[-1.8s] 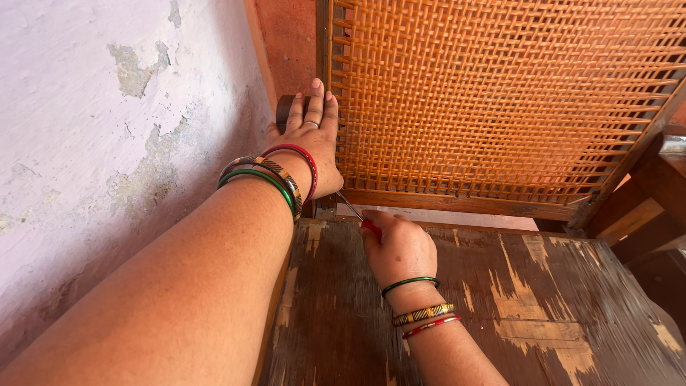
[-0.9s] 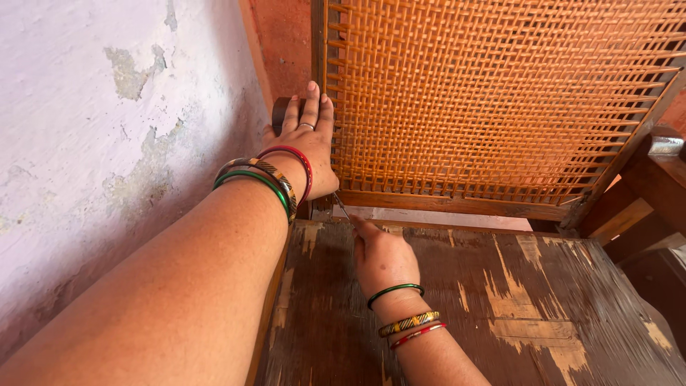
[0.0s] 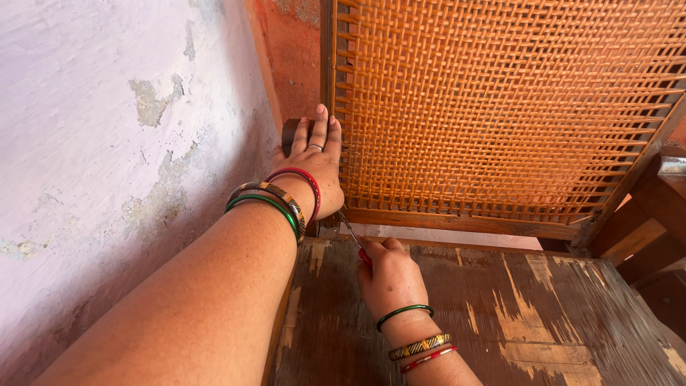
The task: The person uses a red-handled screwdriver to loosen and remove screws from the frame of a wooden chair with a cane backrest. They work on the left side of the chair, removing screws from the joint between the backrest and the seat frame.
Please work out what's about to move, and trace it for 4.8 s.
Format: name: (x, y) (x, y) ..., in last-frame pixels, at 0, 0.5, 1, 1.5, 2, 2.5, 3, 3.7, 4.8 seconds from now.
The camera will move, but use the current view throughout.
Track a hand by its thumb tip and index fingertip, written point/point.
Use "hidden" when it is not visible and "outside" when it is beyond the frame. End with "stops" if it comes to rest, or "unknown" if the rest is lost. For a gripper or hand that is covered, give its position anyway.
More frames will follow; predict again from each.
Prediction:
right hand: (366, 264)/(360, 236) (366, 241)/(354, 232) (359, 264)/(355, 233) (361, 243)/(354, 233) (358, 261)/(355, 234) (356, 249)/(350, 236) (359, 256)/(357, 238) (360, 252)/(365, 237) (368, 242)/(359, 237)

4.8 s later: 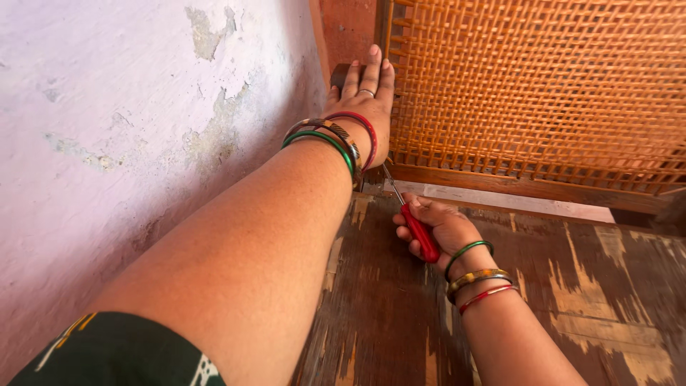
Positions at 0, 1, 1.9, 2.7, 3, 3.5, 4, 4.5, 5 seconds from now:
red-handled screwdriver: (408, 213) (402, 220) hidden (399, 202) (390, 205) (392, 200) (398, 192) (409, 202) (423, 194)
left hand: (360, 144)/(385, 60) (360, 142)/(384, 61) (414, 197)/(407, 145) (398, 207)/(398, 178) (381, 192)/(387, 184) (397, 193)/(399, 189) (371, 181)/(373, 177) (386, 173)/(402, 172) (394, 170)/(410, 166)
right hand: (414, 202)/(403, 198) (402, 229)/(402, 210) (401, 226)/(404, 215) (406, 208)/(406, 191) (384, 238)/(391, 200) (386, 240)/(392, 207) (399, 232)/(398, 208) (420, 228)/(413, 210) (435, 202)/(438, 190)

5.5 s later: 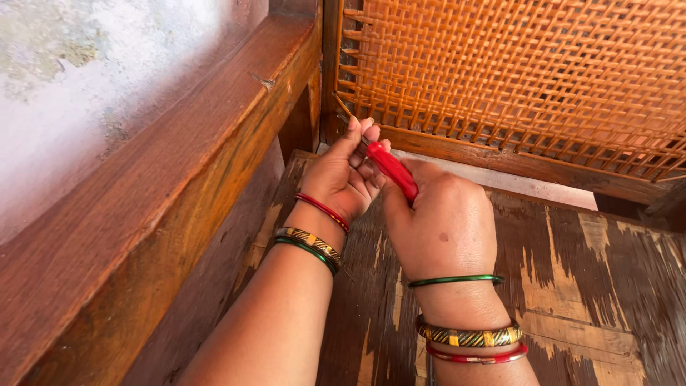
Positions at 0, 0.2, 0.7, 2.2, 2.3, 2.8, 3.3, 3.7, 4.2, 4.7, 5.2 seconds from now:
red-handled screwdriver: (377, 153) (381, 155) (375, 154) (362, 154) (365, 148) (323, 161) (313, 168) (312, 168) (322, 162) (327, 154) (317, 151)
left hand: (351, 123)/(366, 126) (349, 129)/(367, 127) (347, 124)/(361, 122) (346, 138)/(337, 104) (353, 151)/(355, 108) (345, 140)/(333, 140) (325, 139)/(331, 153) (321, 141)/(330, 150) (331, 136)/(338, 141) (345, 131)/(345, 132) (345, 131)/(332, 130)
right hand: (388, 186)/(400, 177) (393, 176)/(411, 191) (387, 169)/(391, 156) (381, 172)/(373, 143) (382, 167)/(380, 137) (304, 221)/(318, 173) (293, 226)/(302, 181) (291, 226)/(301, 178) (319, 206)/(280, 173) (297, 211)/(300, 175) (302, 203)/(287, 183)

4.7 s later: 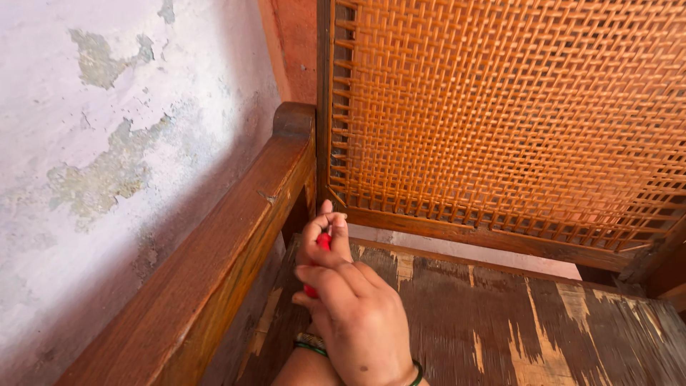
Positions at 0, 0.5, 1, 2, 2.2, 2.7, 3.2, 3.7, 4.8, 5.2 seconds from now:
red-handled screwdriver: (324, 243) (315, 242) (315, 249) (313, 247) (310, 257) (314, 254) (324, 247) (321, 249) (337, 246) (360, 240)
left hand: (340, 218)/(340, 218) (339, 219)/(328, 218) (329, 223)/(330, 220) (332, 219)/(326, 215) (330, 221)/(323, 213) (330, 224)/(324, 213) (339, 225)/(334, 211) (332, 226)/(320, 210) (342, 233)/(338, 212) (330, 246)/(329, 219)
right hand: (298, 303)/(301, 272) (302, 295)/(290, 279) (313, 294)/(285, 273) (302, 304)/(289, 282) (298, 305)/(301, 287) (290, 314)/(296, 287) (304, 300)/(316, 268) (295, 307)/(311, 277) (348, 281)/(335, 259) (369, 266)/(373, 256)

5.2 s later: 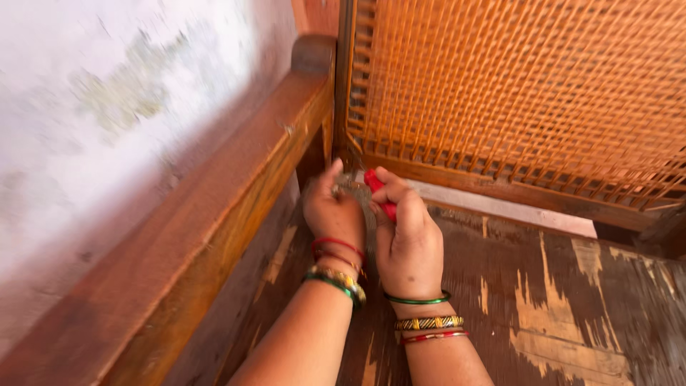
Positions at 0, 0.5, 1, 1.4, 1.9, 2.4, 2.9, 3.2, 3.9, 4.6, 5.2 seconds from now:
red-handled screwdriver: (372, 180) (389, 182) (384, 206) (372, 211) (369, 209) (369, 207) (365, 205) (361, 194) (371, 214) (364, 208) (368, 213)
left hand: (342, 193)/(342, 166) (372, 218)/(331, 183) (369, 219)/(306, 162) (366, 220)/(306, 166) (363, 220)/(307, 167) (365, 218)/(307, 167) (361, 218)/(314, 163) (354, 215)/(331, 178) (348, 211)/(331, 182) (351, 212)/(333, 182) (334, 211)/(326, 178)
right hand: (379, 206)/(384, 195) (392, 202)/(404, 186) (388, 216)/(397, 194) (377, 230)/(375, 197) (372, 227)/(373, 199) (372, 228)/(374, 196) (369, 222)/(377, 201) (352, 214)/(372, 198) (366, 218)/(369, 206) (364, 216)/(367, 199) (359, 212)/(367, 203)

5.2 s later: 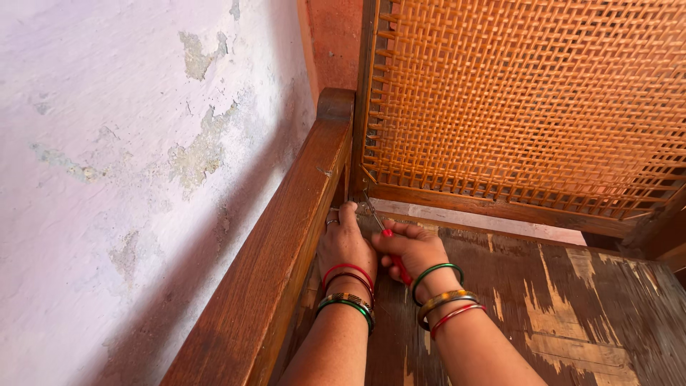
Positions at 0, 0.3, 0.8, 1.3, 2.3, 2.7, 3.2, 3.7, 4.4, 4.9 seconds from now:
red-handled screwdriver: (388, 234) (392, 231) (388, 232) (389, 231) (386, 274) (389, 265) (482, 253) (485, 258) (483, 261) (496, 263)
left hand: (358, 234)/(349, 204) (355, 235)/(349, 204) (356, 235)/(349, 204) (358, 234)/(351, 203) (363, 238)/(365, 197) (369, 241)/(384, 223) (354, 245)/(353, 188) (354, 238)/(352, 180) (359, 239)/(358, 185) (331, 206)/(336, 189)
right hand: (381, 234)/(385, 224) (388, 236)/(390, 225) (386, 236)/(385, 226) (385, 236)/(390, 226) (394, 260)/(378, 248) (404, 280)/(395, 233) (478, 250)/(499, 246) (504, 251)/(509, 251) (503, 252)/(495, 250) (494, 260)/(512, 256)

